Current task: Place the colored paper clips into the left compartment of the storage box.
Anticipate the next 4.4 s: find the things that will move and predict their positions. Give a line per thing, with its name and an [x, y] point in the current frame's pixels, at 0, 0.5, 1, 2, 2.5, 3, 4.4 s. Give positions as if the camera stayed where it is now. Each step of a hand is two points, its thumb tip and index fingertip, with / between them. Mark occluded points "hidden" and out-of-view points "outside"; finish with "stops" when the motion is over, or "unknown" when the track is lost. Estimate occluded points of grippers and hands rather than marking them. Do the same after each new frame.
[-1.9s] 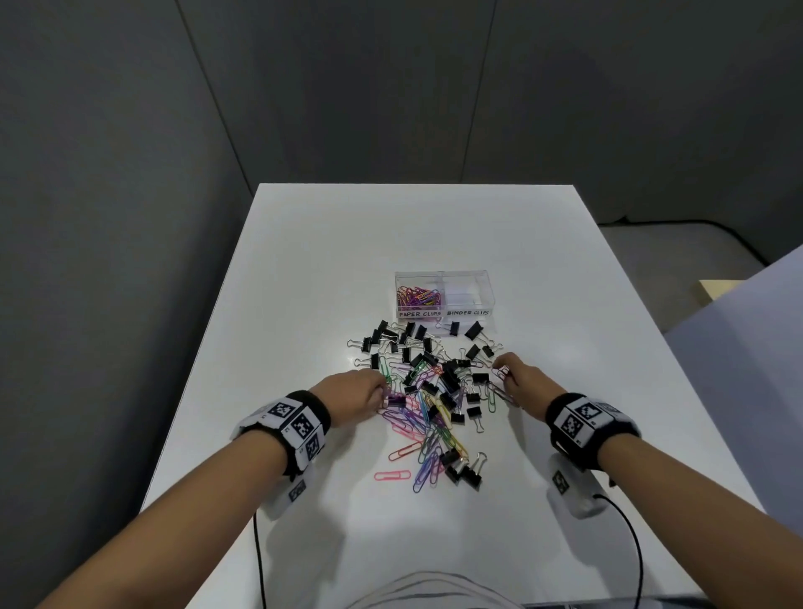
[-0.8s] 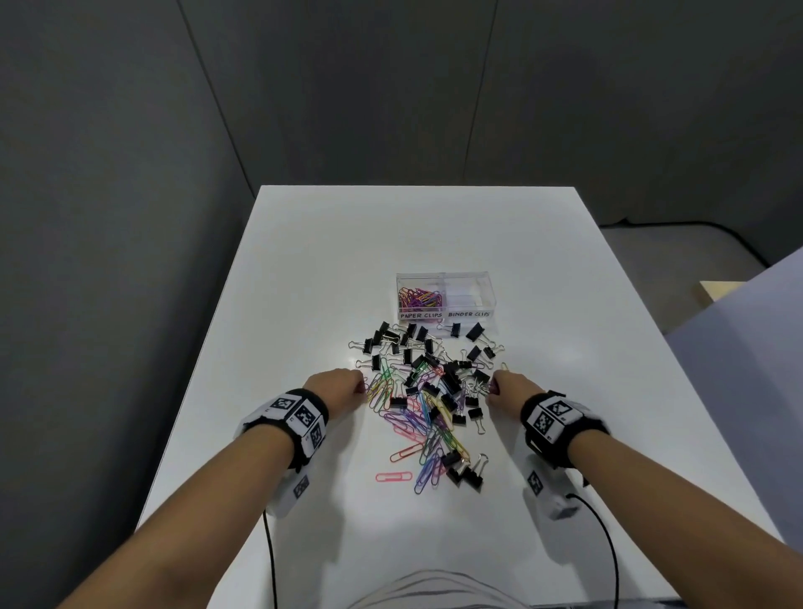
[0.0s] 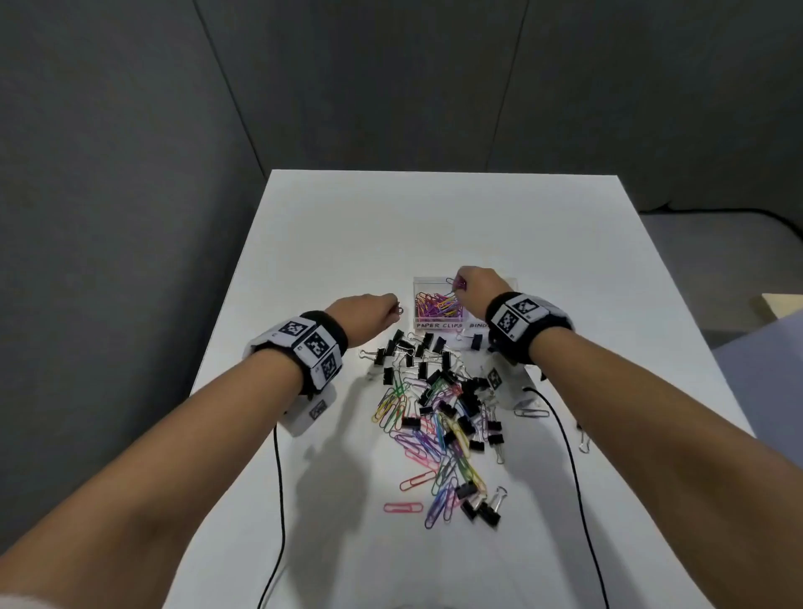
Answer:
left hand: [395, 310]/[387, 313] [444, 284]/[442, 283] [435, 339]/[418, 339] [393, 410]/[395, 399] [375, 394]/[385, 394] [374, 393]/[358, 410] [371, 413]/[378, 407]
right hand: [463, 286]/[457, 288] [497, 302]/[492, 303] [520, 401]/[524, 370] [526, 410]/[528, 411] [530, 410]/[525, 410] [521, 408]/[521, 404] [449, 413]/[439, 405]

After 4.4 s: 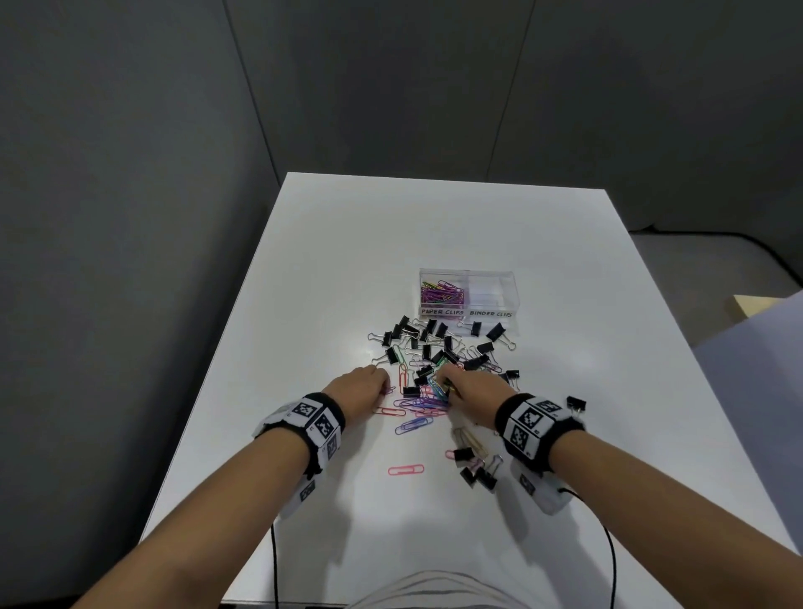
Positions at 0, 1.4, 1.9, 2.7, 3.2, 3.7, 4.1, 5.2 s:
left hand: [378, 388]/[384, 385] [389, 409]/[382, 403] [392, 361]/[380, 368] [414, 282]/[413, 292] [456, 287]/[463, 280] [399, 368]/[419, 362] [401, 371]/[408, 358] [445, 352]/[430, 355]
right hand: [451, 386]/[441, 381] [396, 458]/[408, 442] [430, 412]/[436, 411] [445, 282]/[436, 272] [490, 327]/[483, 327] [490, 360]/[488, 357] [495, 372]/[488, 365] [469, 380]/[466, 375]

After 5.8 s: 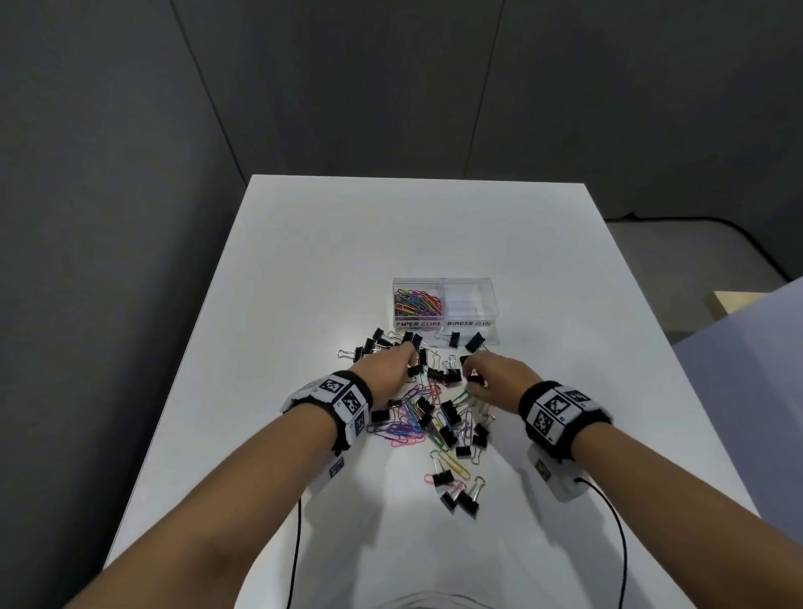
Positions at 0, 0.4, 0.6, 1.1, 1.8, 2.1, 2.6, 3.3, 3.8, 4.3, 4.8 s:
left hand: [400, 366]/[409, 364] [409, 378]/[421, 378] [418, 387]/[431, 370] [415, 378]/[414, 379] [375, 380]/[380, 379] [392, 383]/[362, 389] [404, 419]/[396, 404] [406, 404]/[399, 388] [391, 381]/[394, 381] [390, 375]/[376, 384] [383, 380]/[386, 385]
right hand: [467, 379]/[464, 371] [461, 406]/[451, 390] [460, 399]/[456, 393] [477, 373]/[483, 370] [464, 384]/[468, 388] [471, 378]/[466, 372] [461, 408]/[455, 406] [473, 411]/[475, 406] [493, 395]/[494, 389] [422, 399]/[432, 388] [443, 369]/[450, 373]

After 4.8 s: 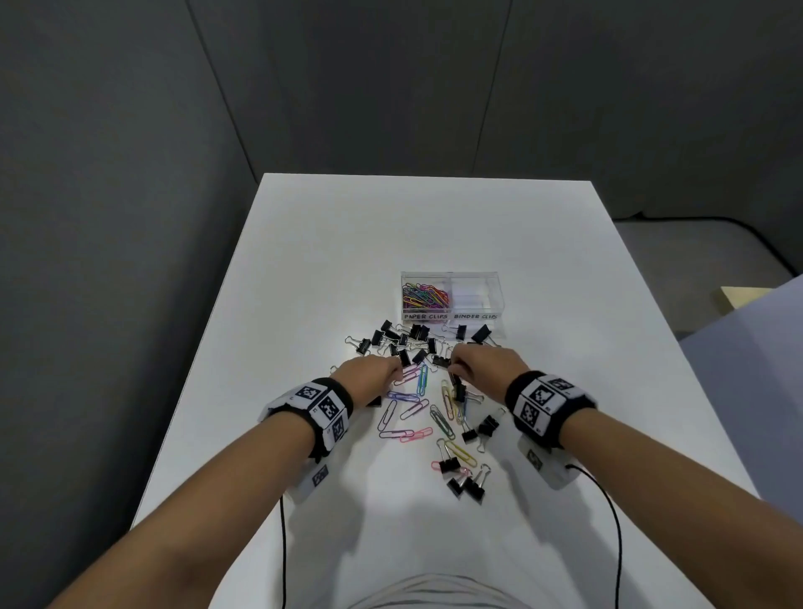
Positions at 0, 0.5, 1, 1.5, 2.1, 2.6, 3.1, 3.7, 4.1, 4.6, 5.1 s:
left hand: [391, 370]/[393, 376] [409, 392]/[402, 384] [409, 380]/[403, 375] [378, 292]/[382, 293] [436, 278]/[437, 277] [430, 355]/[405, 352] [417, 378]/[413, 369] [408, 387]/[412, 381] [401, 390]/[405, 386] [400, 388]/[407, 383] [398, 420]/[390, 404]
right hand: [449, 359]/[456, 363] [432, 394]/[448, 379] [442, 376]/[448, 379] [429, 268]/[432, 270] [456, 323]/[456, 331] [453, 346]/[442, 336] [474, 358]/[468, 362] [468, 401]/[464, 389] [487, 384]/[483, 370] [477, 405]/[478, 399] [479, 375]/[475, 382]

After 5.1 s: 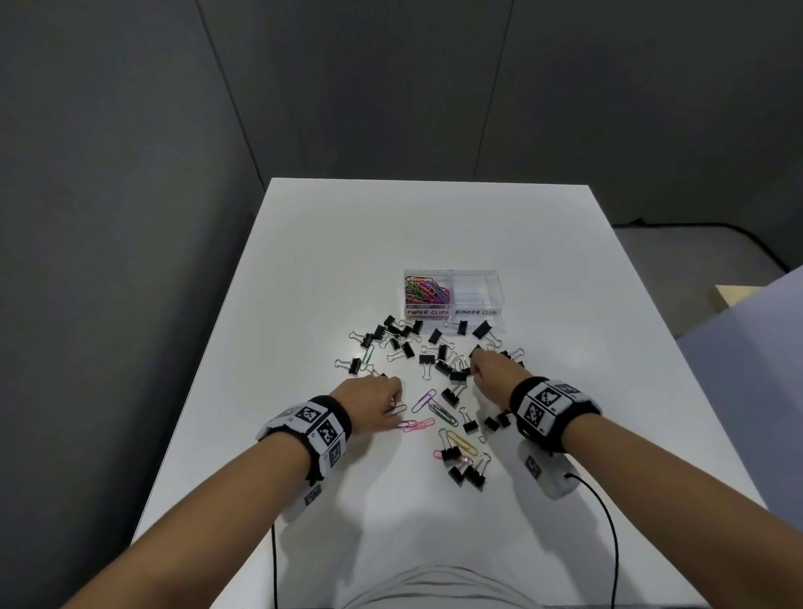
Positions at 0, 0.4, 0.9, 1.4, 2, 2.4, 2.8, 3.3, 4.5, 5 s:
pink paper clip: [452, 457] [452, 457] [452, 457] [452, 457] [452, 457] [452, 457] [452, 457] [452, 457] [427, 399] hidden
black binder clip: [450, 453] [450, 453] [450, 453] [450, 453] [447, 442] [468, 421] hidden hidden hidden hidden
left hand: [401, 411]/[394, 396] [417, 423]/[403, 398] [417, 405]/[411, 403] [395, 403]/[378, 403] [397, 411]/[394, 400] [400, 409]/[395, 397] [398, 390]/[395, 386] [349, 359]/[352, 357] [384, 362]/[387, 361] [394, 391]/[385, 383]
right hand: [480, 368]/[476, 375] [439, 399]/[446, 394] [440, 392]/[444, 390] [452, 399]/[454, 408] [442, 440]/[447, 429] [456, 420]/[466, 413] [455, 415]/[460, 416] [439, 415]/[439, 420] [435, 400]/[440, 399] [501, 377]/[504, 375]

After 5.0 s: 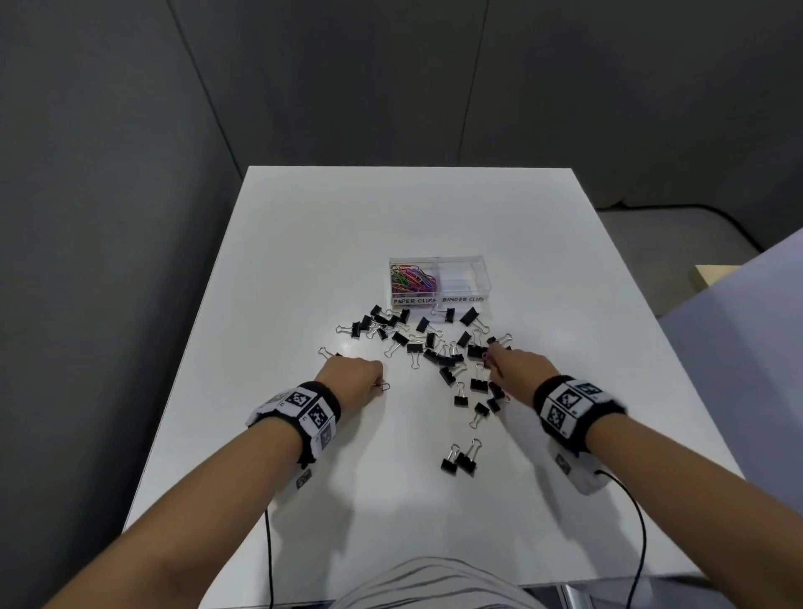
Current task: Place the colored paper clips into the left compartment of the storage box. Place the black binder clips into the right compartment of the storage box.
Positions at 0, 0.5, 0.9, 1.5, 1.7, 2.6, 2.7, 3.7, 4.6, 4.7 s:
left hand: [382, 382]/[373, 374] [391, 356]/[395, 357] [439, 344]/[420, 339] [420, 349]/[419, 343] [402, 368]/[399, 357] [376, 325]/[388, 329] [376, 319]/[388, 321] [422, 266]/[425, 262] [384, 365]/[359, 335] [383, 384]/[356, 341]
right hand: [490, 363]/[492, 361] [435, 352]/[457, 352] [442, 358]/[446, 340] [466, 353]/[468, 343] [442, 353]/[448, 341] [421, 268]/[419, 265] [423, 271]/[418, 270] [491, 302]/[485, 293] [480, 385]/[499, 343] [477, 424]/[492, 356]

